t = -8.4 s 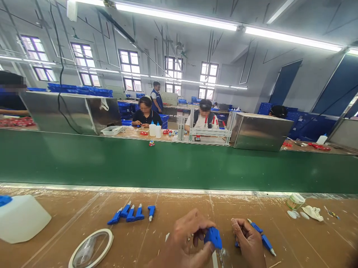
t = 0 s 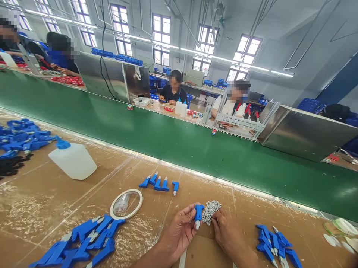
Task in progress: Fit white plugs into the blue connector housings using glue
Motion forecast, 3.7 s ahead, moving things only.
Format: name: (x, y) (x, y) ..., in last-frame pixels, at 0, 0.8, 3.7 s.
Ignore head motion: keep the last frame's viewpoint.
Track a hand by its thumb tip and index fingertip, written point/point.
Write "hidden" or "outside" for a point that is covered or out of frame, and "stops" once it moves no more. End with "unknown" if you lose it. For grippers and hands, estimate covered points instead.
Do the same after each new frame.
blue connector housing: (198, 214) (203, 221) (212, 245)
left hand: (200, 210)/(199, 206) (202, 216)/(202, 210) (212, 247)/(212, 241)
right hand: (216, 219)/(212, 223) (219, 225)/(214, 227) (215, 257)/(218, 263)

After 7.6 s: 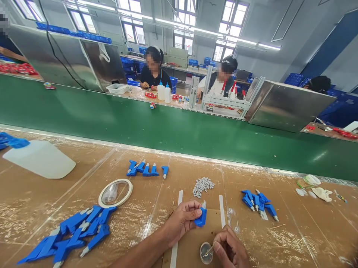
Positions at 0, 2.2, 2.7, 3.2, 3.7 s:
blue connector housing: (201, 216) (198, 225) (195, 224) (195, 222) (197, 221)
left hand: (204, 211)/(202, 214) (199, 218)/(200, 221) (196, 217)/(199, 219) (195, 215)/(199, 216) (196, 214)/(198, 214)

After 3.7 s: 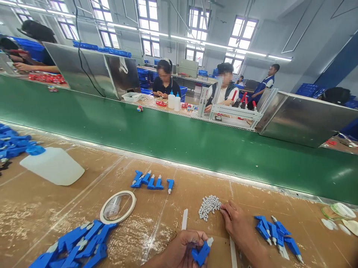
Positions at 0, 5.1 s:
left hand: (201, 244)/(204, 244) (211, 250)/(207, 251)

